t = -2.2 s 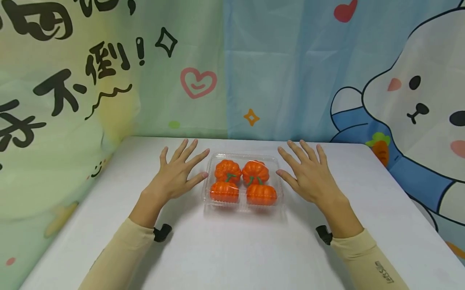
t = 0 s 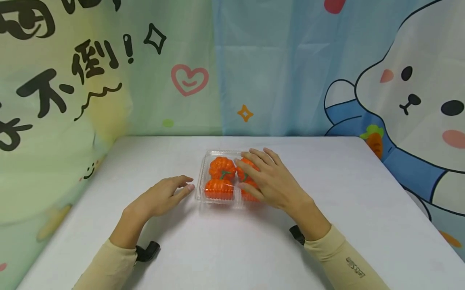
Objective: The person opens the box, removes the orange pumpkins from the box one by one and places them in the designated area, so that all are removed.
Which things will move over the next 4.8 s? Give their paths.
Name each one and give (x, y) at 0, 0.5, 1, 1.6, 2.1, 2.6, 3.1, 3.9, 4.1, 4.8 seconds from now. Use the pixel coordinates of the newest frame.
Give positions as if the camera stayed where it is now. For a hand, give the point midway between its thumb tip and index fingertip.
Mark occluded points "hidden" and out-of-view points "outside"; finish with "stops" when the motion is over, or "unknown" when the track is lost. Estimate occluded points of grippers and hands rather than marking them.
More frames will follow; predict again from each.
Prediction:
left hand: (200, 183) (200, 185) (201, 192) (203, 194) stops
right hand: (243, 173) (235, 175) (225, 184) (216, 193) (216, 197) (215, 199) (222, 195) (220, 192) (218, 194) (222, 190)

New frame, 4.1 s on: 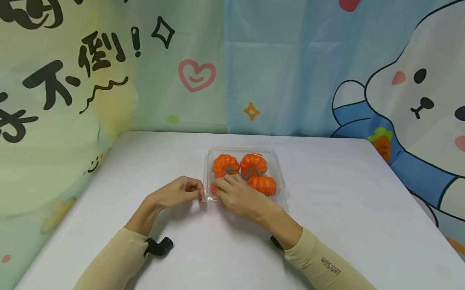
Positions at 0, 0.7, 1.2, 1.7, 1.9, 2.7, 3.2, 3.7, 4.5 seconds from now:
clear plastic clamshell box: (243, 175) (244, 174) (238, 172) (237, 172) (238, 172) (242, 170) (240, 170) (240, 167) (241, 165)
right hand: (224, 193) (228, 189) (242, 187) (258, 183) (261, 185) (265, 181) (271, 159) (276, 137) (285, 126)

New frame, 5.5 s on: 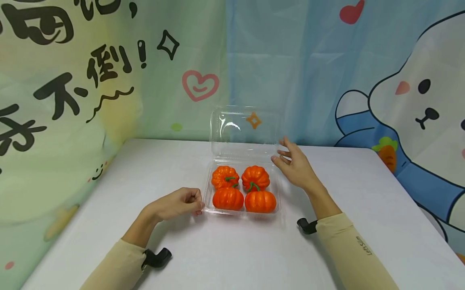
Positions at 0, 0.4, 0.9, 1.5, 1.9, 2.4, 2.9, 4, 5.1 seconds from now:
right hand: (282, 146) (279, 154) (275, 159) (272, 163) (272, 164) (268, 174) (265, 183) (264, 198) (262, 199)

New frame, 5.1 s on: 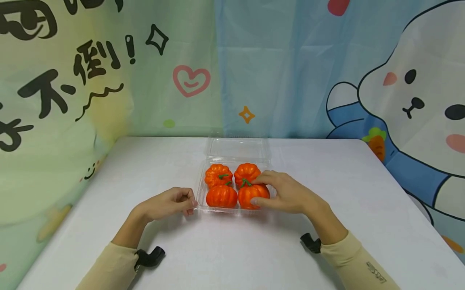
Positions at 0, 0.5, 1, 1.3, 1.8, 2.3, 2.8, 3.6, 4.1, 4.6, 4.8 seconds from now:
small orange pumpkin: (254, 196) (258, 189) (268, 169) (275, 161) (285, 157) (291, 158) (295, 158) (298, 153) (299, 156) stops
right hand: (256, 193) (263, 186) (275, 168) (282, 161) (289, 158) (295, 158) (298, 158) (302, 152) (304, 156) (299, 152) (296, 152)

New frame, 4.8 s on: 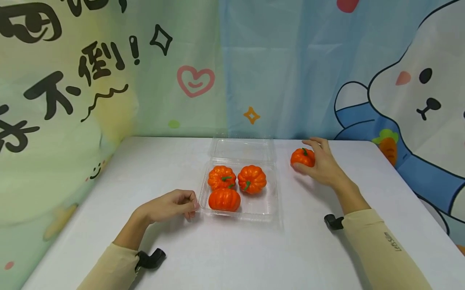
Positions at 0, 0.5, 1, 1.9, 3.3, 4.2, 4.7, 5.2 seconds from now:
small orange pumpkin: (251, 180) (251, 180) (251, 180) (251, 180) (254, 178) (283, 160) (306, 155) (324, 153)
right hand: (302, 154) (289, 155) (275, 165) (260, 180) (261, 180) (291, 164) (314, 158) (330, 156)

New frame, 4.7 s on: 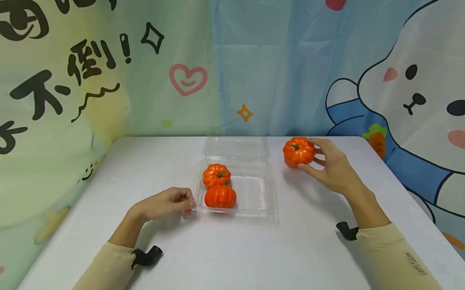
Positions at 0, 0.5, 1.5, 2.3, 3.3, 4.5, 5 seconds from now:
small orange pumpkin: (299, 151) (317, 149) (327, 155) stops
right hand: (307, 154) (323, 151) (333, 155) (333, 158) (324, 151) (277, 160) (259, 168)

